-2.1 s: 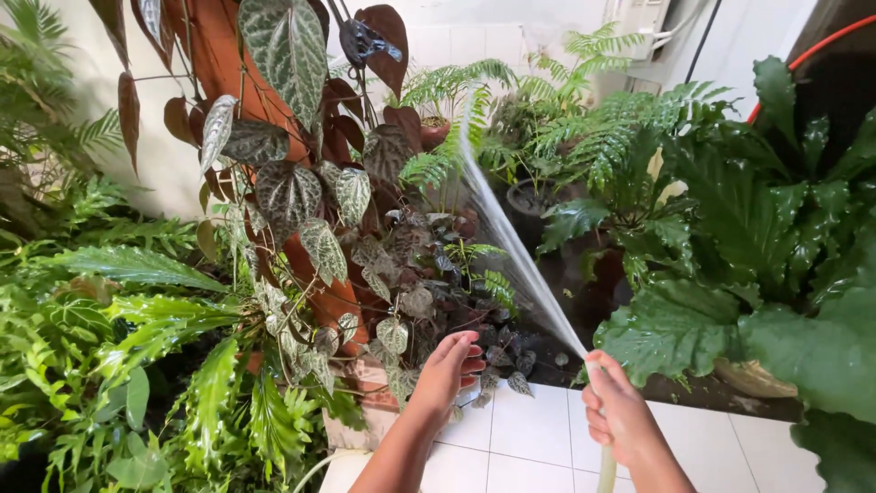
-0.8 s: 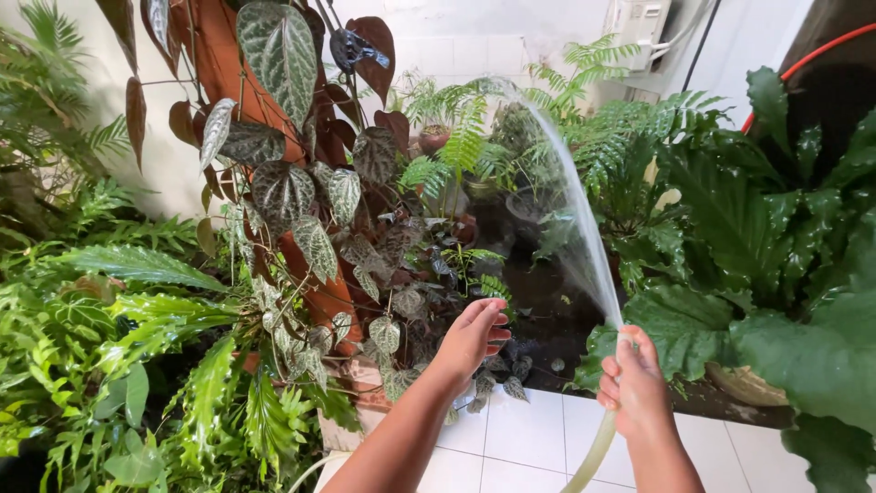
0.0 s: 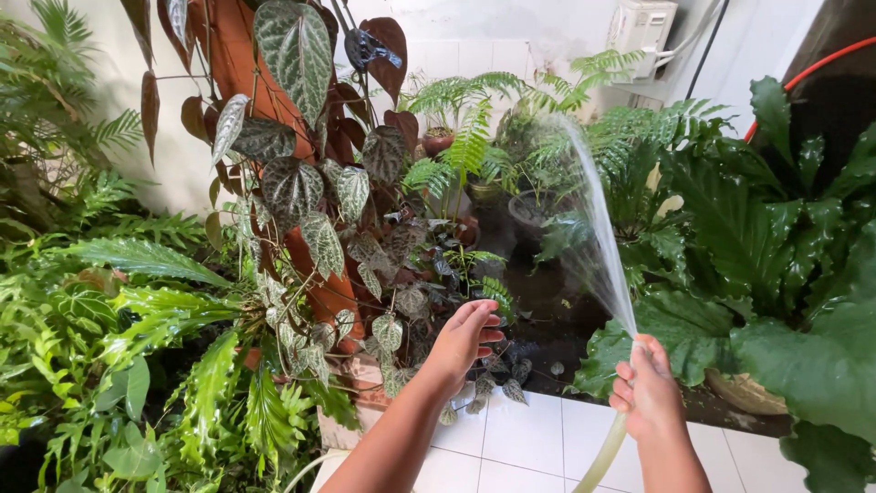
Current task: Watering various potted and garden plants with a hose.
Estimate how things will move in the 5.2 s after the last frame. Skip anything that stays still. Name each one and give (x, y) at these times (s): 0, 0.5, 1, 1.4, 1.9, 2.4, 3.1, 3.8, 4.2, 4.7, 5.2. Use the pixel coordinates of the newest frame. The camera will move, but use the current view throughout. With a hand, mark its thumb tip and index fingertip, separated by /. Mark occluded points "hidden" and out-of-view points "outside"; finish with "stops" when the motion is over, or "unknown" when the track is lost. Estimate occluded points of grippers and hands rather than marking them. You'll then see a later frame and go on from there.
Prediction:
pale yellow garden hose: (610, 445) (584, 456) (583, 452) (560, 465) (562, 469) (553, 459) (544, 453) (542, 450) (541, 451) (543, 453) (538, 472)
left hand: (487, 307)/(497, 306) (473, 317)/(486, 315) (468, 321)/(480, 319) (454, 336)/(467, 333) (453, 339)/(465, 335) (454, 336)/(466, 332) (451, 332)/(462, 327) (447, 332)/(460, 329) (448, 333)/(459, 329) (448, 332)/(459, 328) (450, 340)/(462, 336)
right hand: (638, 347)/(635, 340) (596, 358)/(590, 351) (585, 355)/(580, 349) (547, 375)/(540, 372) (551, 376)/(545, 372) (545, 368)/(539, 365) (540, 363)/(535, 360) (540, 363)/(534, 360) (538, 366)/(533, 362) (542, 366)/(536, 363) (529, 383)/(523, 381)

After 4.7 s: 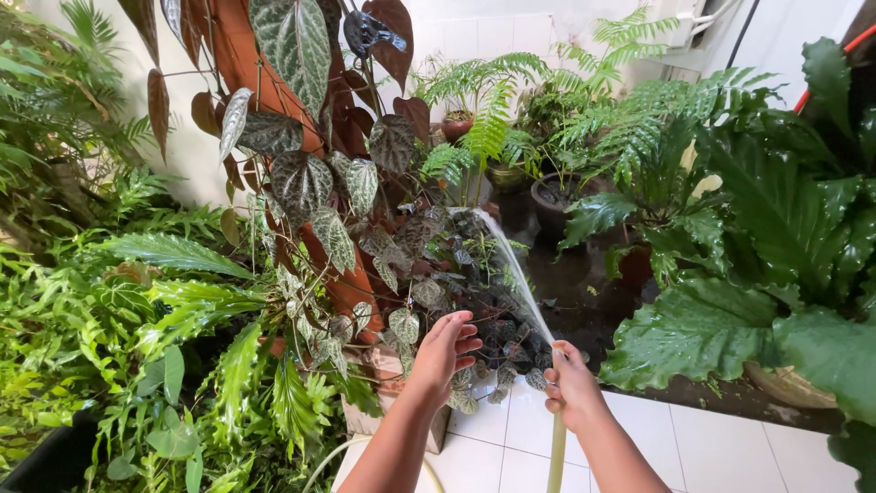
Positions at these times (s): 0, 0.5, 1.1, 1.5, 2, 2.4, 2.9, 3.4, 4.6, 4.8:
pale yellow garden hose: (558, 438) (554, 457) (577, 450) (578, 448) (576, 447) (582, 450) (596, 445) (576, 437) (588, 443) (588, 443)
left hand: (457, 319)/(470, 314) (461, 326)/(474, 322) (481, 330)/(493, 327) (479, 332)/(491, 330) (476, 332)/(488, 329) (475, 334)/(488, 329) (472, 335)/(486, 332) (457, 334)/(471, 329) (473, 330)/(486, 326) (474, 327)/(488, 324)
right hand: (557, 351)/(551, 347) (544, 368)/(538, 365) (604, 359)/(600, 352) (603, 360)/(600, 353) (601, 360)/(596, 353) (608, 366)/(604, 360) (636, 360)/(633, 353) (589, 341)/(585, 335) (599, 348)/(595, 341) (601, 347)/(597, 340)

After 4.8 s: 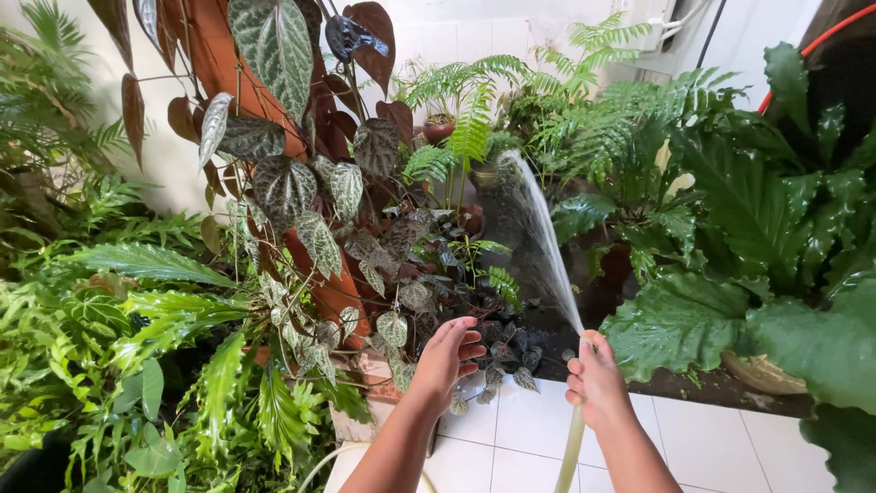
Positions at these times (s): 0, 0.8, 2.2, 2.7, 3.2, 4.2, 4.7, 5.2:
pale yellow garden hose: (574, 435) (590, 449) (572, 480) (565, 471) (564, 465) (551, 446) (552, 442) (525, 434)
left hand: (461, 325)/(474, 321) (485, 334)/(498, 332) (479, 341)/(493, 339) (464, 338)/(478, 335) (460, 334)/(474, 332) (442, 336)/(455, 331) (436, 336)/(450, 331) (405, 350)/(419, 345)
right hand: (585, 341)/(581, 335) (626, 362)/(622, 357) (556, 387)/(549, 381) (552, 379)/(547, 372) (552, 372)/(547, 367) (535, 350)/(528, 344) (533, 347)/(526, 340) (509, 343)/(504, 335)

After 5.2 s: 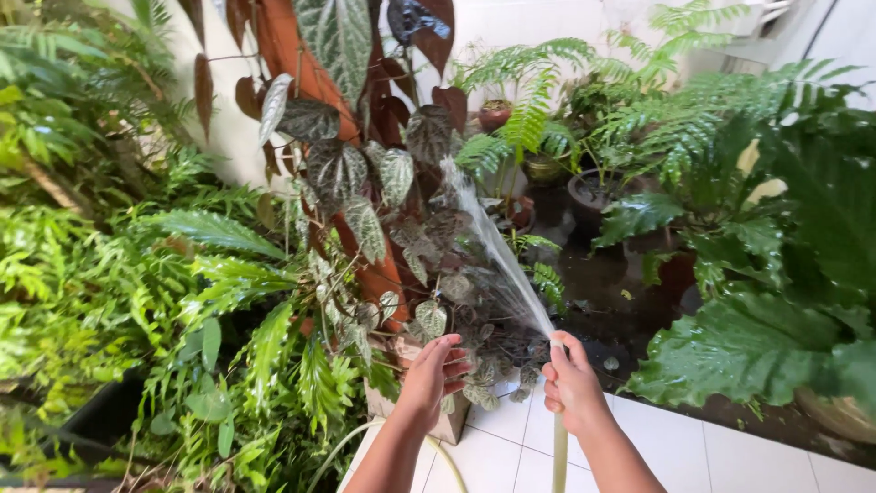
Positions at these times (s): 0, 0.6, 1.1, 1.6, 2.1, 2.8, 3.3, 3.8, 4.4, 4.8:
pale yellow garden hose: (561, 442) outside outside outside outside outside outside outside outside outside
left hand: (445, 342)/(459, 338) (255, 447)/(271, 433) outside outside outside outside outside outside outside unknown
right hand: (552, 347)/(547, 338) (344, 422)/(343, 417) outside outside outside outside outside unknown

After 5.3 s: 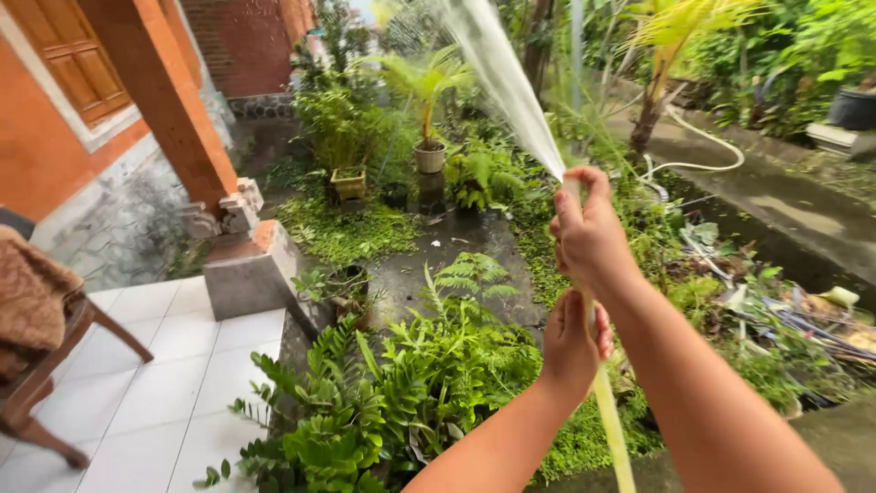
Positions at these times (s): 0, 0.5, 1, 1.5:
pale yellow garden hose: (602, 383) (565, 387) (550, 421) outside
left hand: (573, 292)/(595, 307) (552, 368)/(569, 377) (541, 421)/(558, 432) outside
right hand: (557, 196)/(565, 181) (542, 298)/(542, 293) (526, 354)/(525, 354) (468, 432)/(469, 431)

